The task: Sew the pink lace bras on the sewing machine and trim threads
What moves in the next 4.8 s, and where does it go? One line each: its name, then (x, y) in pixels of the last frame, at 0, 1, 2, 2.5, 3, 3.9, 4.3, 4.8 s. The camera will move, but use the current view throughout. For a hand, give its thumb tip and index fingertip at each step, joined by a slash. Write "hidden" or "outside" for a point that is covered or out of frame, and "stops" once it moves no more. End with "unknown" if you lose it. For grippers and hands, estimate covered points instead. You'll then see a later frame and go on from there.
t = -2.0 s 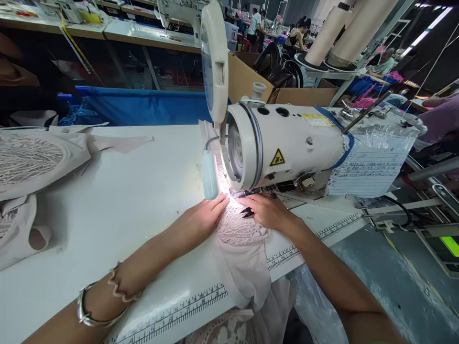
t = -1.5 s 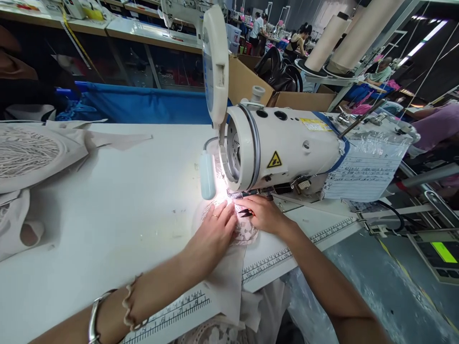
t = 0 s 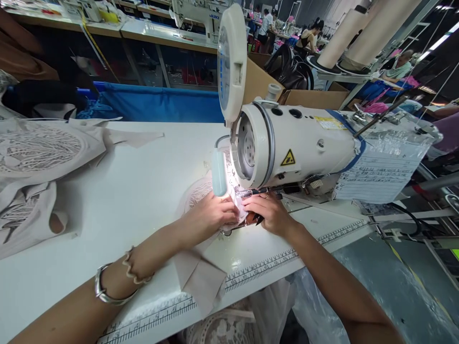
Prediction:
pale pink lace bra: (209, 215) (206, 205) (202, 200) (203, 198) (197, 188) (194, 176) stops
pale pink lace bra: (42, 151) (42, 151) (42, 151) (42, 151) (42, 151) outside hidden hidden
black-bladed thread snips: (257, 220) (258, 223) (259, 222) (260, 222) (257, 216) (265, 240) (263, 243) (258, 304)
left hand: (229, 216)/(236, 224) (225, 213)/(234, 219) (231, 213)/(236, 211) (226, 216)/(241, 211) (218, 202)/(236, 202) (23, 185)/outside outside (105, 255)/(116, 217)
right hand: (251, 207)/(244, 211) (250, 210)/(244, 217) (251, 209)/(245, 214) (251, 210)/(249, 217) (257, 203)/(243, 209) (272, 233)/(253, 233) (264, 237)/(248, 236) (233, 312)/outside

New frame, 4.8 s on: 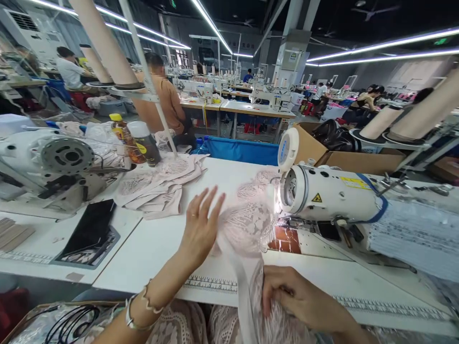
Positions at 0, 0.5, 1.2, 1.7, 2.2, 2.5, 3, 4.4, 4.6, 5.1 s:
pale pink lace bra: (247, 244) (275, 282) (271, 276) (271, 274) (266, 273) (289, 276) (281, 260) (281, 265) stops
black-bladed thread snips: (285, 290) (292, 264) (263, 264) (266, 266) (271, 276) (291, 258) (290, 232) (277, 242) (277, 241) (280, 238)
left hand: (214, 221)/(225, 204) (263, 285)/(262, 289) (261, 275)/(251, 292) (235, 243)/(241, 241) (212, 203)/(208, 197) (279, 277)/(289, 269) (273, 237)/(276, 239) (276, 246)/(280, 232) (277, 247)/(278, 230) (275, 247)/(276, 235)
right hand: (267, 287)/(268, 315) (283, 259)/(282, 274) (255, 265)/(262, 279) (257, 270)/(268, 278) (269, 276)/(269, 279) (293, 266)/(302, 273) (284, 232)/(287, 238) (282, 240)/(275, 228) (284, 241)/(275, 227) (286, 241)/(281, 236)

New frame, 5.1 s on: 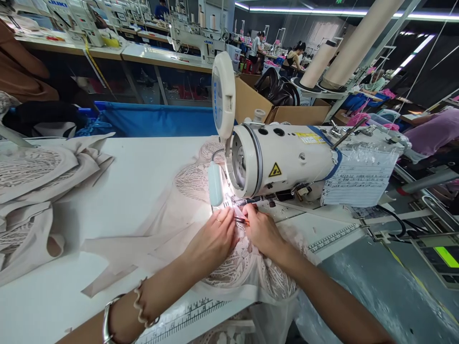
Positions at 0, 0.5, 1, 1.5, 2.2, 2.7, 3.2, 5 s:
pale pink lace bra: (191, 184) (191, 184) (191, 184) (191, 184) (191, 184) (191, 184) (191, 184) (146, 159)
pale pink lace bra: (247, 258) (248, 254) (243, 249) (245, 245) (242, 238) (243, 232) (244, 233) (241, 221)
black-bladed thread snips: (241, 220) (240, 222) (244, 221) (257, 233) (249, 224) (250, 221) (258, 223) (227, 258)
left hand: (237, 236)/(236, 219) (223, 233)/(234, 231) (233, 235)/(234, 225) (232, 236)/(239, 235) (238, 247)/(236, 223) (237, 243)/(235, 221) (238, 239)/(236, 222) (85, 133)/(120, 136)
right hand: (248, 220)/(242, 216) (251, 219)/(236, 214) (251, 217)/(242, 218) (258, 229)/(249, 222) (255, 224)/(237, 213) (254, 217)/(237, 214) (259, 221)/(253, 215) (211, 259)/(216, 279)

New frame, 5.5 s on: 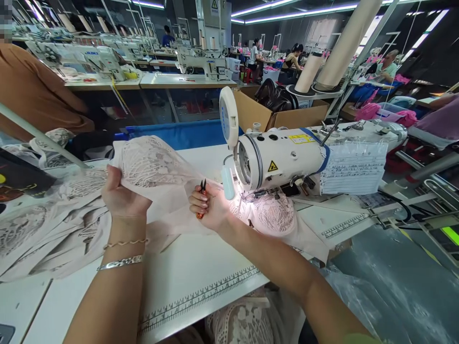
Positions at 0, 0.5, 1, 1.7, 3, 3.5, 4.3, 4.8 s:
pale pink lace bra: (156, 172) (179, 211) (224, 289) outside outside outside outside outside
black-bladed thread snips: (202, 198) (227, 214) (255, 255) (305, 279) (292, 297) (328, 298) (340, 316) (336, 285)
right hand: (202, 184)/(202, 190) (217, 203)/(212, 229) (234, 265)/(244, 273) (298, 304)/(306, 303) (282, 343)/(281, 330) (306, 319)/(314, 325) outside (306, 271)/(317, 284)

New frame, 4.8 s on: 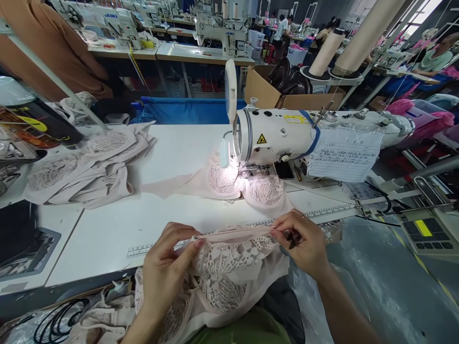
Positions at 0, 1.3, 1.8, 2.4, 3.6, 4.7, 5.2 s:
pale pink lace bra: (228, 272) (240, 283) (244, 278) (246, 283) (234, 277) (219, 280) (231, 267)
black-bladed thread snips: (294, 238) (281, 242) (287, 231) (281, 241) (268, 255) (254, 261) (263, 190)
left hand: (199, 237)/(201, 242) (241, 244)/(240, 262) (241, 242)/(237, 262) (251, 239)/(254, 230) (248, 223)/(244, 237) unknown
right hand: (274, 226)/(279, 236) (253, 257)/(261, 237) (264, 232)/(270, 235) (256, 238)/(264, 230) (253, 264)/(263, 266) (254, 262)/(256, 264) (259, 190)/(256, 189)

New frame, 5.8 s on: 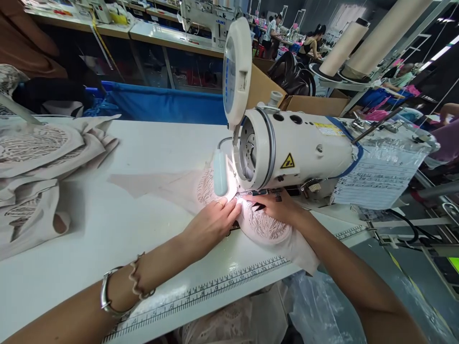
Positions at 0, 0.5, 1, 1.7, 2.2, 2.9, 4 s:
pale pink lace bra: (238, 205) (237, 208) (242, 209) (243, 213) (236, 218) (229, 223) (213, 213)
black-bladed thread snips: (258, 206) (253, 211) (252, 203) (252, 214) (249, 214) (258, 216) (260, 223)
left hand: (222, 216)/(238, 208) (216, 203)/(234, 204) (223, 206)/(232, 206) (226, 218)/(239, 203) (222, 206)/(236, 204) (236, 220)/(242, 219) (224, 210)/(230, 219)
right hand: (262, 201)/(245, 199) (260, 207)/(242, 202) (251, 205)/(249, 206) (258, 208)/(240, 201) (257, 208)/(241, 203) (259, 212)/(246, 213) (255, 210)/(243, 214)

